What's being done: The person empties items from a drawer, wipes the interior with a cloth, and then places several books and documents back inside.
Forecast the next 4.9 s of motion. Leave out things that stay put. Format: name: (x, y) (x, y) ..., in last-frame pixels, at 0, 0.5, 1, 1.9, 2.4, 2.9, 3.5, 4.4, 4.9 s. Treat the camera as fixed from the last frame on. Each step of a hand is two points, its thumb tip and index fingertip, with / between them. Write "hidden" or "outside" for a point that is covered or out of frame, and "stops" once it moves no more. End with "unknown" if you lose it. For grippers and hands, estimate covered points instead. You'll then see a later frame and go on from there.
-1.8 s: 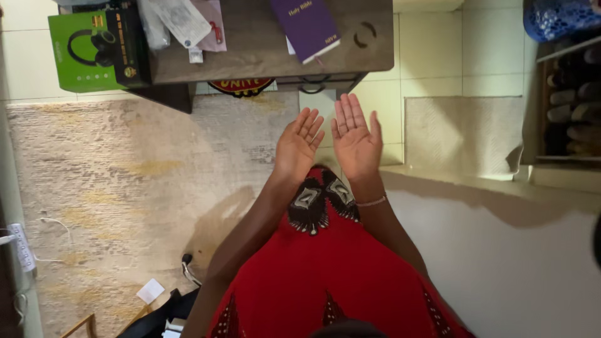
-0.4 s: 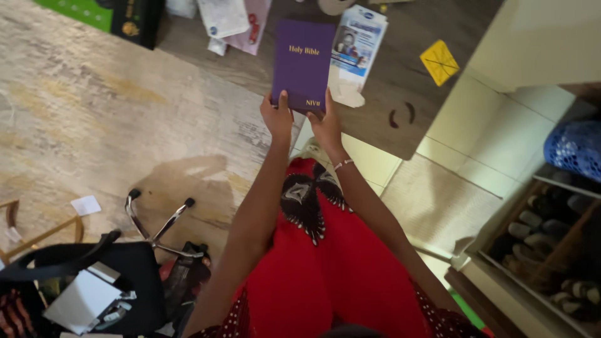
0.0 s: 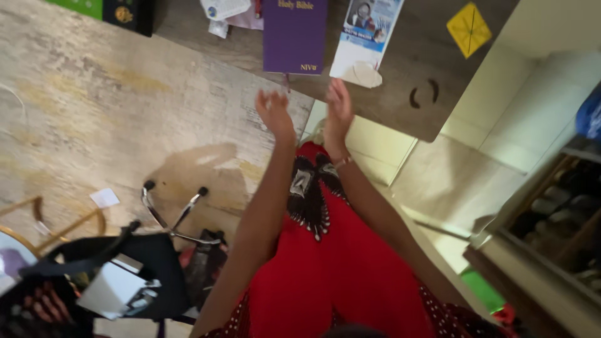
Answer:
wooden drawer with dark front: hidden hidden hidden (347, 132) (346, 131) (343, 131) (342, 141) stops
left hand: (273, 94)/(261, 90) (342, 117)/(340, 111) (349, 92)/(359, 87) (325, 147)/(327, 148) (304, 118)/(295, 105) (320, 112)/(316, 103) (312, 133)/(307, 123) (309, 138)/(303, 128) (307, 146)/(302, 136)
right hand: (331, 94)/(339, 81) (368, 131)/(365, 122) (374, 103)/(371, 97) (346, 154)/(347, 147) (389, 152)/(393, 145) (384, 137)/(396, 120) (378, 159)/(393, 138) (374, 164)/(390, 144) (373, 169)/(385, 147)

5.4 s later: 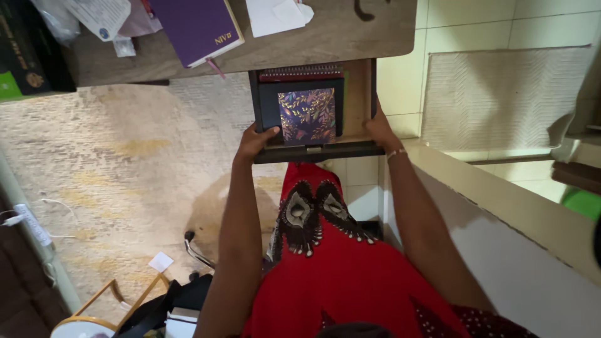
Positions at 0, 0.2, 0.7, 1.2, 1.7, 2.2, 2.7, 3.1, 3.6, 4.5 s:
wooden drawer with dark front: (316, 108) (312, 110) (314, 110) (315, 114) (317, 120) (308, 125) (317, 126) (308, 125) (315, 144) (309, 183)
left hand: (276, 131)/(270, 125) (275, 132)/(270, 128) (277, 138)/(273, 134) (280, 146)/(275, 141) (285, 155)/(280, 149) (267, 157)/(261, 150) (283, 166)/(278, 157) (271, 168)/(265, 159) (281, 200)/(276, 188) (260, 242)/(255, 218)
right hand: (365, 124)/(370, 92) (363, 128)/(373, 97) (367, 131)/(373, 102) (369, 136)/(374, 105) (373, 143)/(377, 110) (353, 156)/(367, 127) (371, 152)/(373, 128) (356, 165)/(368, 137) (362, 192)/(363, 179) (355, 232)/(365, 208)

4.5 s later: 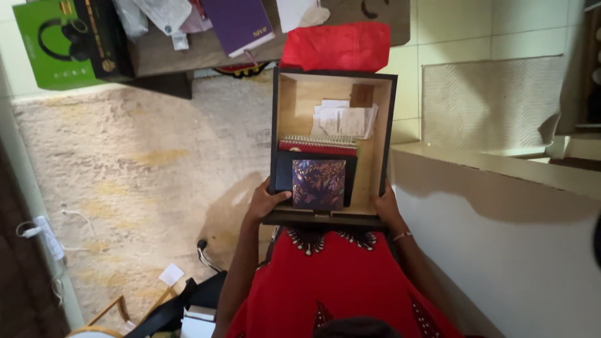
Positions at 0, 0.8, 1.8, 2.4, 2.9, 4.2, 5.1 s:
wooden drawer with dark front: (330, 146) (352, 49) (348, 29) (338, 34) stops
red cloth bag: (336, 48) (336, 48) (336, 48) (336, 48) (336, 48) outside outside
left hand: (289, 193)/(283, 176) (306, 108)/(298, 92) (308, 68)/(300, 59) (300, 66)/(294, 61) (292, 47)/(288, 48) outside outside
right hand: (371, 193)/(379, 172) (404, 108)/(416, 81) (401, 80)/(412, 49) (390, 68)/(404, 34) outside outside outside

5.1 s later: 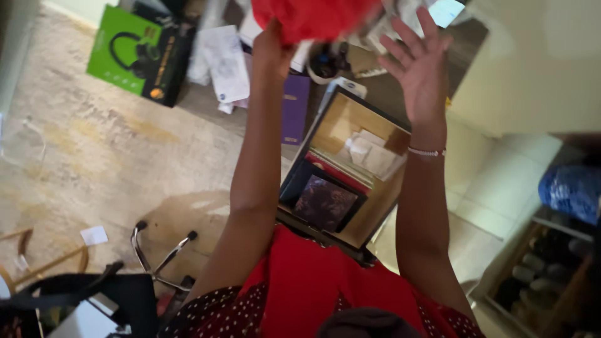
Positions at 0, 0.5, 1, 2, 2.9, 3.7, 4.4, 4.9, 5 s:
wooden drawer with dark front: (347, 172) (347, 172) (347, 172) (351, 169) (375, 146) stops
red cloth bag: (310, 16) outside (209, 19) stops
stack of floral, black and red notebooks: (325, 199) (325, 199) (325, 199) (325, 199) (325, 199) (325, 199) (351, 172) (360, 173) (359, 175)
left hand: (273, 19)/(282, 17) outside (304, 114)/(298, 102) (294, 170)/(300, 169) (338, 148)/(328, 143) (343, 145)/(324, 121) (345, 161)/(355, 131) (355, 167)/(366, 134) (355, 168)/(363, 138)
right hand: (451, 46)/(421, 17) (394, 75)/(384, 69) (420, 162)/(445, 156) (384, 201)/(404, 195) (412, 174)/(427, 170) (410, 171)/(433, 163) (371, 176)/(381, 171) (379, 178)/(388, 164) (379, 179)/(386, 163)

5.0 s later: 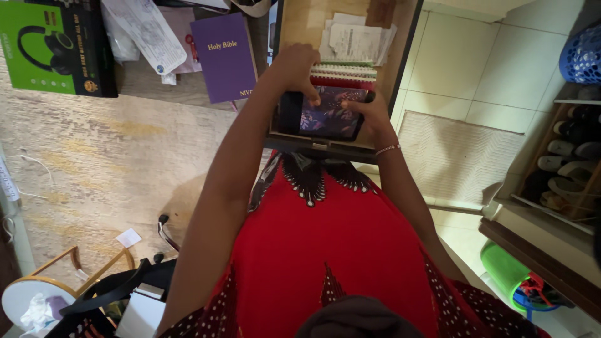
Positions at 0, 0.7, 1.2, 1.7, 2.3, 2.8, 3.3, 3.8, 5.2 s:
stack of floral, black and red notebooks: (329, 108) (331, 103) (268, 65) (211, 81) (218, 64) (207, 59) (250, 40) stops
green STEM spiral notebook: hidden hidden (318, 90) (318, 90) (318, 90) (318, 90) (327, 91) (325, 95) (218, 63)
left hand: (315, 100)/(314, 63) (314, 102)/(304, 67) (239, 88)/(231, 74) (194, 100)/(192, 88) (201, 79)/(198, 74) (197, 70)/(166, 64) (317, 90)/(312, 55) (318, 90)/(310, 59) (189, 76)/(186, 81)
right hand: (344, 105)/(349, 85) (345, 93)/(361, 74) (281, 44)/(287, 4) (212, 88)/(226, 63) (230, 75)/(249, 50) (256, 77)/(269, 54) (352, 111)/(357, 109) (330, 109)/(328, 106) (233, 80)/(239, 46)

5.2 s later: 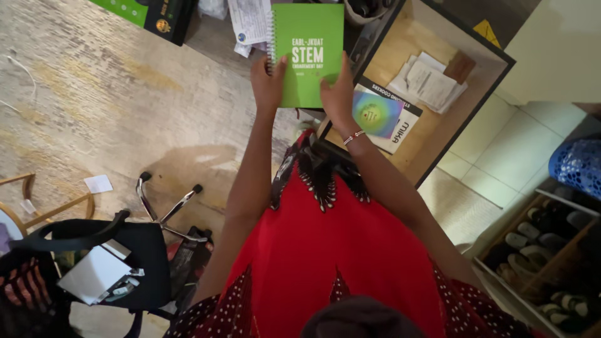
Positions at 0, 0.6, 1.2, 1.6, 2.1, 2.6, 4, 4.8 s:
green STEM spiral notebook: (306, 55) (295, 50) stops
Mika manual and rainbow booklet bundle: (380, 116) (380, 116) (378, 121) (376, 124) (397, 118) (331, 65) (315, 52) (315, 52)
bunch of white paper receipts: (428, 83) (428, 83) (428, 83) (428, 83) (428, 83) (428, 83) (430, 84) (426, 50)
left hand: (284, 60)/(275, 62) (332, 66)/(308, 44) (377, 119)/(383, 92) (372, 125)/(387, 103) (397, 121)/(404, 101) (333, 64)/(325, 55) (426, 106)/(444, 79) (428, 42)/(427, 39)
right hand: (323, 80)/(345, 51) (384, 110)/(396, 99) (393, 139)/(406, 136) (388, 141)/(400, 136) (424, 127)/(435, 119) (355, 86)/(363, 70) (435, 105)/(442, 104) (437, 103)/(434, 99)

